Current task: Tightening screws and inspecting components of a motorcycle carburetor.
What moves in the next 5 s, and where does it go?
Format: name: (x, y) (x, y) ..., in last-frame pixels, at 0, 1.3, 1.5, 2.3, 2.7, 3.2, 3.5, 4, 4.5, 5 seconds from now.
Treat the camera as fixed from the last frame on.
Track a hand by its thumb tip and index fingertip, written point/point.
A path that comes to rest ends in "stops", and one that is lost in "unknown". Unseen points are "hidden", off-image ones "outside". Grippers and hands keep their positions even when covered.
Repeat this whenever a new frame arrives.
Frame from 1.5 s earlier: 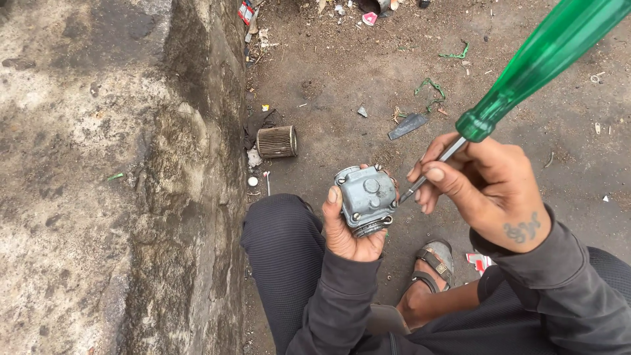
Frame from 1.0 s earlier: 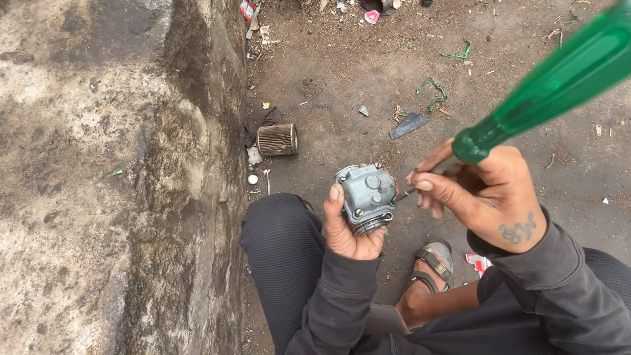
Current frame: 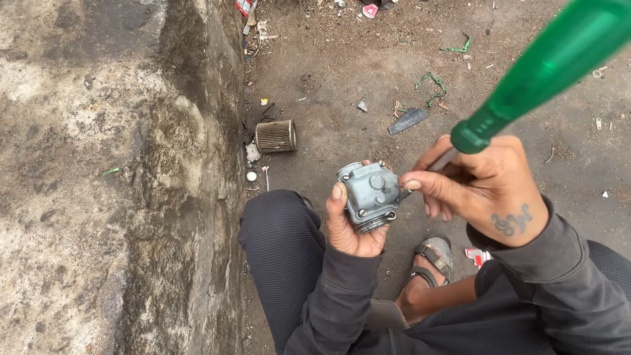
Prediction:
grey metal carburetor: (371, 195) (376, 192) (375, 192) (389, 205) (375, 203) (372, 205) (370, 204) (365, 203) (368, 207) (364, 211)
green-handled screwdriver: (480, 126) (463, 125) (476, 144) (546, 200) (537, 238) (524, 225) (519, 232) (515, 239) (532, 224) (509, 233)
left hand: (336, 188)/(365, 164) (342, 182)/(367, 163) (340, 183)/(368, 163) (374, 199)/(385, 172) (368, 199)/(374, 172) (368, 205)/(372, 175) (365, 203)/(370, 174) (359, 200)/(363, 172) (361, 207)/(366, 173) (361, 211)/(364, 182)
right hand: (411, 180)/(413, 180) (420, 166)/(424, 132) (426, 169)/(438, 126) (607, 200)/(617, 185) (624, 281)/(628, 231) (585, 241)/(591, 220) (568, 257)/(579, 211) (569, 256)/(562, 239) (557, 245)/(566, 223) (536, 247)/(544, 220)

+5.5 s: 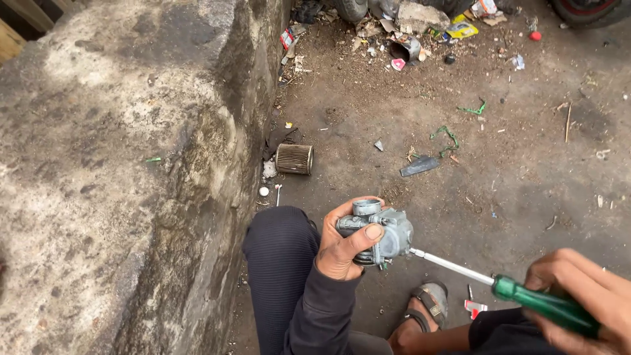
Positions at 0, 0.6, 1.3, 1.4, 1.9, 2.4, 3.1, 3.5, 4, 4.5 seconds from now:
grey metal carburetor: (378, 233) (376, 237) (382, 243) (380, 241) (375, 242) (381, 236) (388, 242) stops
green-handled screwdriver: (510, 289) (517, 287) (529, 295) (536, 279) (518, 297) (538, 283) (541, 303) (543, 298) (532, 306) (519, 308)
left hand: (374, 230)/(379, 204) (369, 240)/(377, 206) (379, 249)/(391, 215) (377, 241)/(386, 212) (373, 241)/(383, 212) (379, 233)/(384, 207) (381, 243)/(390, 208) stops
right hand: (533, 315)/(530, 283) (548, 306)/(544, 280) (544, 303)/(535, 285) (572, 277)/(540, 263) (542, 306)/(522, 284) (604, 296)/(586, 274) (554, 332)/(579, 290) (591, 324)/(551, 291) (552, 328)/(566, 301) (529, 320)/(524, 324)

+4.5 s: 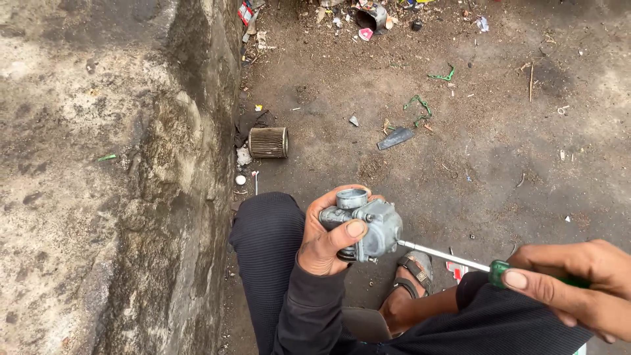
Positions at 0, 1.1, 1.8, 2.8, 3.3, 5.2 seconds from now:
green-handled screwdriver: (501, 274) (526, 268) (519, 285) (504, 287) (500, 289) hidden
right hand: (511, 285)/(507, 289) (545, 287)/(541, 253) (538, 304)/(535, 268) (520, 312)/(513, 270) (527, 310)/(528, 274) unknown

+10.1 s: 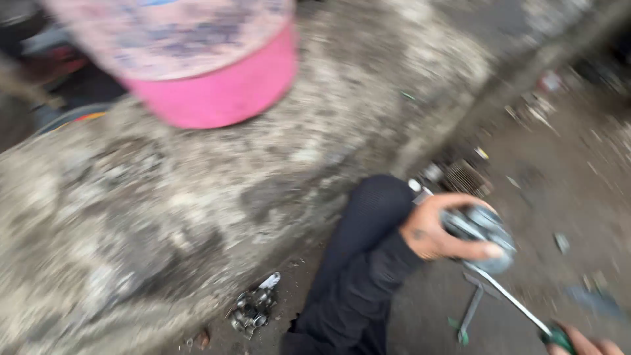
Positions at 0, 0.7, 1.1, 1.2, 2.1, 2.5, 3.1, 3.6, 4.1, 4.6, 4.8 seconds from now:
grey metal carburetor: (480, 235) (508, 251) (524, 263) (529, 269) (522, 266) (518, 262) (518, 263) (517, 259) (503, 254) (492, 255) (493, 253)
green-handled screwdriver: (550, 335) outside outside outside outside outside outside outside outside outside outside
left hand: (488, 258)/(489, 227) (524, 271)/(523, 232) (535, 284)/(541, 248) (539, 287)/(548, 252) (539, 283)/(539, 249) (534, 285)/(536, 246) (537, 282)/(536, 245) (536, 278)/(534, 244) (522, 270)/(521, 242) (507, 268)/(509, 239) (506, 266)/(510, 236)
right hand: (562, 347)/(562, 329) outside outside outside outside outside outside outside outside outside outside

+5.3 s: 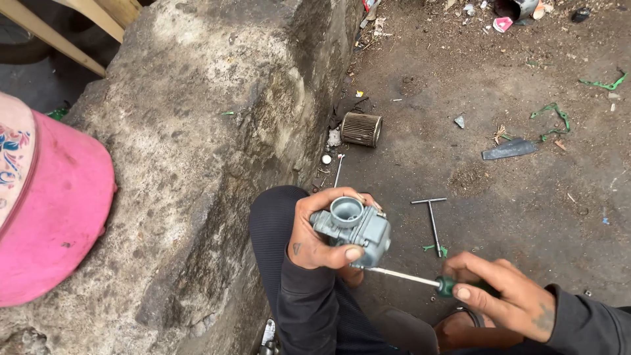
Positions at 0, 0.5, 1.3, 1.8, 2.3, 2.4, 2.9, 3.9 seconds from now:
grey metal carburetor: (353, 230) (344, 215) (330, 215) (337, 203) (342, 195) (326, 214) (296, 223) (302, 224)
green-handled screwdriver: (446, 286) (445, 278) (443, 258) (419, 227) (404, 207) (401, 204) (413, 252) (405, 262)
left hand: (355, 249)/(363, 198) (355, 228)/(353, 189) (347, 227)/(339, 192) (356, 187)/(351, 171) (338, 210)/(337, 184) (326, 230)/(322, 200) (307, 233)/(300, 201) (315, 230)/(307, 204)
right hand: (460, 286)/(448, 279) (459, 301)/(455, 275) (456, 279)/(449, 253) unknown

